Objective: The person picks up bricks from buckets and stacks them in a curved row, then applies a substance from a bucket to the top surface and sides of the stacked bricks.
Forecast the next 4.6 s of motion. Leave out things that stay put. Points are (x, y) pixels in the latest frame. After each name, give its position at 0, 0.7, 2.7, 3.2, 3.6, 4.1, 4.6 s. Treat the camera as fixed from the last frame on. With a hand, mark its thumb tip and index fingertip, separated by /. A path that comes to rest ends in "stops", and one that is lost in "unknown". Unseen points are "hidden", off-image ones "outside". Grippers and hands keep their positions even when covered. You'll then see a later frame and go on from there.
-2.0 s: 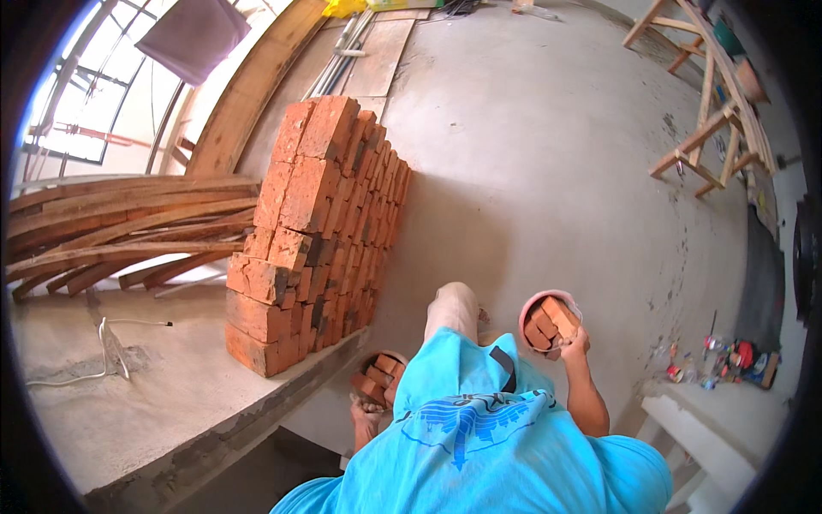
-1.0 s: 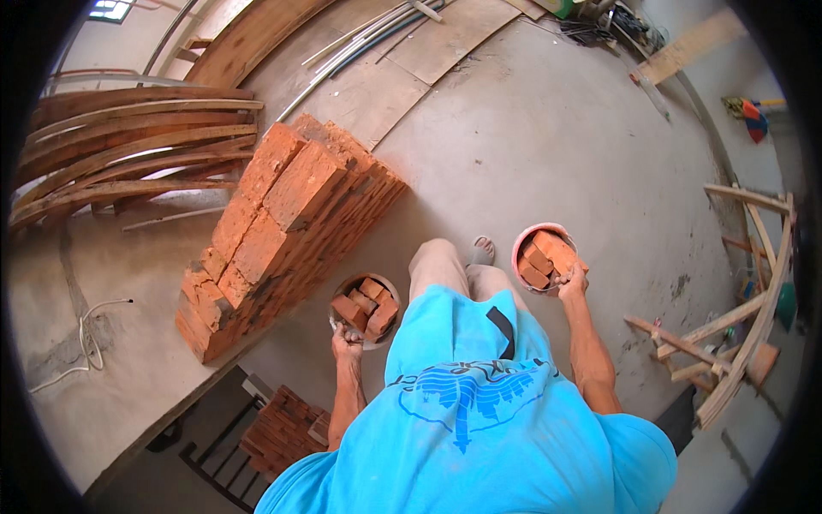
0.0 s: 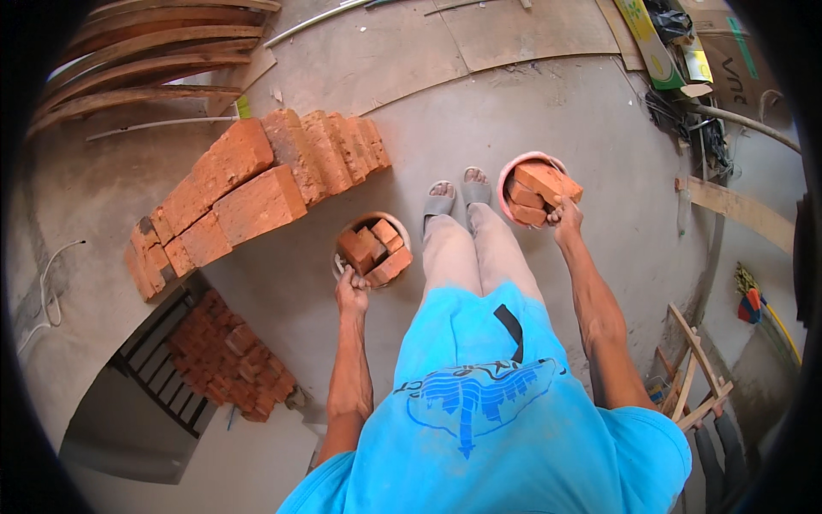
white bucket: (372, 251) (416, 179) stops
pink bucket: (533, 190) (523, 159) stops
orange clay brick: (547, 181) (533, 146) (526, 149) (522, 147) (523, 151) (529, 154) (551, 174)
orange brick with pale specks: (389, 267) (434, 198) (430, 195) (430, 197) (431, 197) (434, 199) (431, 214)
orange clay brick: (355, 249) (404, 172) stops
left hand: (348, 264)/(349, 272) (402, 187)/(404, 190) (426, 193)/(426, 206) (426, 189)/(427, 198) (430, 182)/(432, 188) (432, 193)/(429, 196) (429, 220)/(427, 225)
right hand: (562, 193)/(555, 197) (546, 156)/(541, 160) (554, 148)/(557, 144) (530, 147)/(528, 143) (535, 158)/(538, 140) (539, 167)/(545, 154) (567, 200)/(571, 183)

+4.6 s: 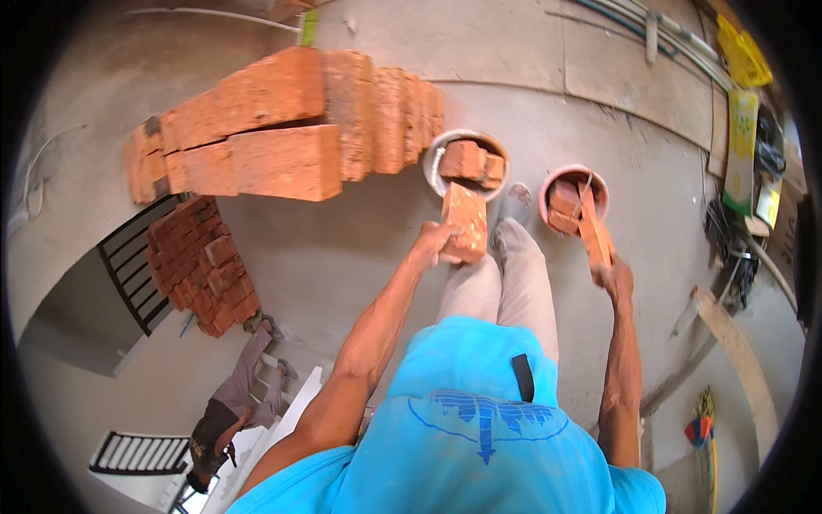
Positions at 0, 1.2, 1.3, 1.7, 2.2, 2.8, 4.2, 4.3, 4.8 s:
orange clay brick: (595, 234) (445, 244) (405, 217) (239, 213) (184, 159) (177, 138) (171, 153) stops
orange brick with pale specks: (464, 222) (336, 310) (329, 307) (339, 325) (324, 321) (265, 286) (260, 297) (258, 295) (250, 283)
left hand: (461, 228)/(454, 230) (337, 322)/(334, 317) (332, 319)/(329, 316) (339, 334)/(340, 330) (329, 310)/(331, 305) (264, 301)/(267, 297) (277, 296)/(281, 290) (274, 297)/(277, 292) (247, 297)/(250, 292)
right hand: (599, 270)/(610, 254) (489, 338)/(489, 264) (450, 301)/(453, 238) (254, 263)/(282, 216) (188, 189)/(214, 157) (191, 168)/(198, 126) (222, 181)/(180, 159) stops

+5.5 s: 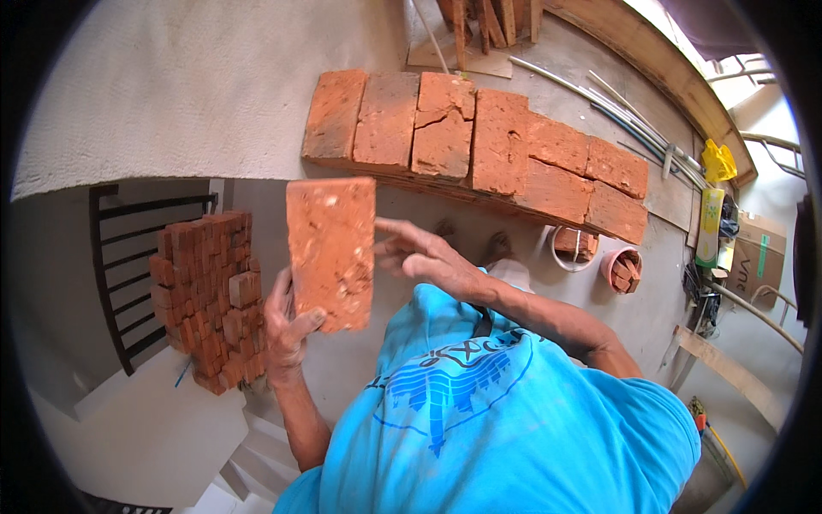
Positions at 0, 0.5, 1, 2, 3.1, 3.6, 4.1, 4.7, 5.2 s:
orange brick with pale specks: (330, 253) (568, 168) (551, 166) (541, 159) stops
left hand: (326, 312)/(314, 260) (488, 161)/(460, 123) (505, 105)/(497, 95) (501, 104)/(498, 93) (526, 123)/(517, 95) (528, 119)/(527, 91) (529, 126)/(512, 90) (535, 133)/(516, 97) (532, 129)/(510, 96)
right hand: (404, 268)/(384, 225) (585, 174)/(579, 160) (563, 164)/(565, 150) (547, 168)/(571, 145) (547, 170)/(571, 149) (535, 349)/(540, 343) (570, 342)/(569, 335) (585, 322)/(585, 315) (588, 263)/(590, 257)

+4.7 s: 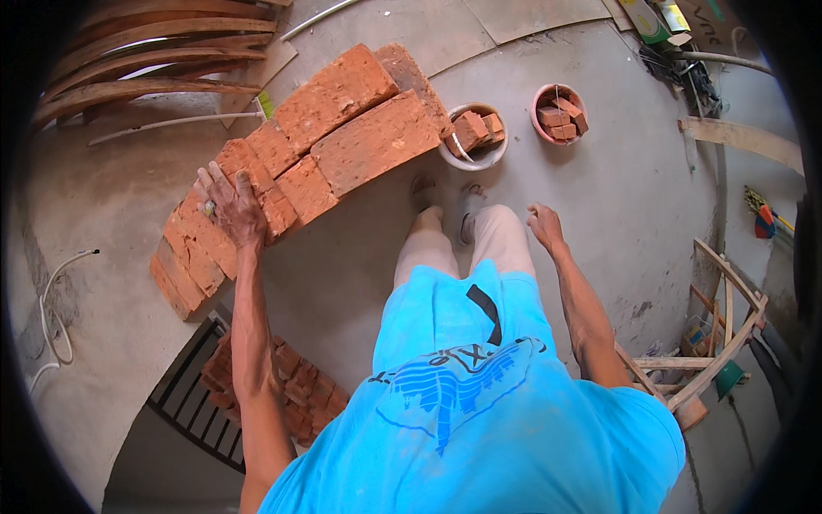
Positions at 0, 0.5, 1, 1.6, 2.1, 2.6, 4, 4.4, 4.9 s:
orange clay brick: (466, 131) (466, 131) (463, 140) (504, 133) (556, 127) (403, 125) (289, 165) stops
right hand: (531, 218)/(530, 207) (496, 149)/(497, 139) (473, 139)/(477, 124) (478, 137)/(485, 123) (588, 131)/(585, 122) (441, 81)/(431, 60) (282, 122)/(269, 107) (344, 89)/(320, 58) (514, 171)/(515, 161)

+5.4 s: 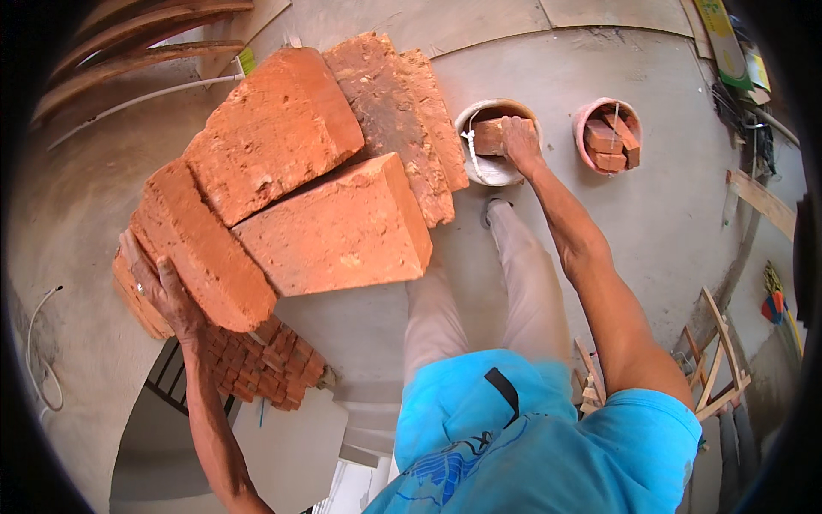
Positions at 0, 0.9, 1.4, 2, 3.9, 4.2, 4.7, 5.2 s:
orange brick with dark edge: (495, 136) (494, 138) (517, 163) (393, 278) (257, 226) stops
left hand: (161, 256)/(133, 232) (161, 265)/(128, 243) (173, 252)/(134, 231) (198, 216)/(146, 206) (187, 212)/(140, 205) (221, 151)/(169, 107) (311, 86)/(291, 60) (252, 143)/(189, 87)
right hand: (506, 137)/(507, 125) (487, 134)/(494, 127) (535, 180)/(542, 159) (519, 350)/(518, 220) (427, 243)/(439, 192) (455, 218)/(459, 171) (522, 239)/(523, 226) (539, 213)/(538, 208)

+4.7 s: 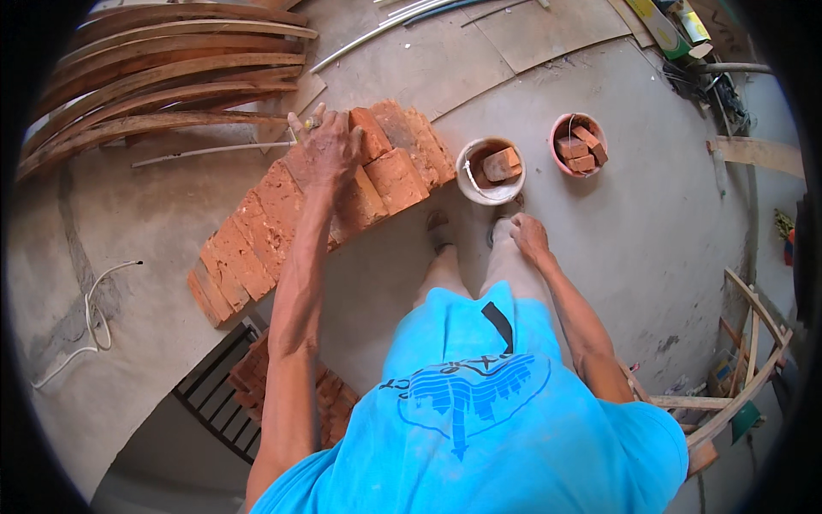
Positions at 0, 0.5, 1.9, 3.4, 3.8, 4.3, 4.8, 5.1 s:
gray-stained clay brick: (501, 164) (501, 164) (492, 166) (391, 143) stops
left hand: (362, 126)/(350, 115) (340, 145)/(307, 120) (324, 147)/(295, 132) (339, 141)/(315, 120) (360, 138)/(328, 111) stops
right hand: (516, 229)/(517, 221) (530, 212)/(529, 209) (491, 177)/(501, 162) (423, 184)/(439, 153) (415, 187)/(443, 160) (467, 102)/(467, 79) (399, 117)/(396, 89) (400, 119)/(395, 89)

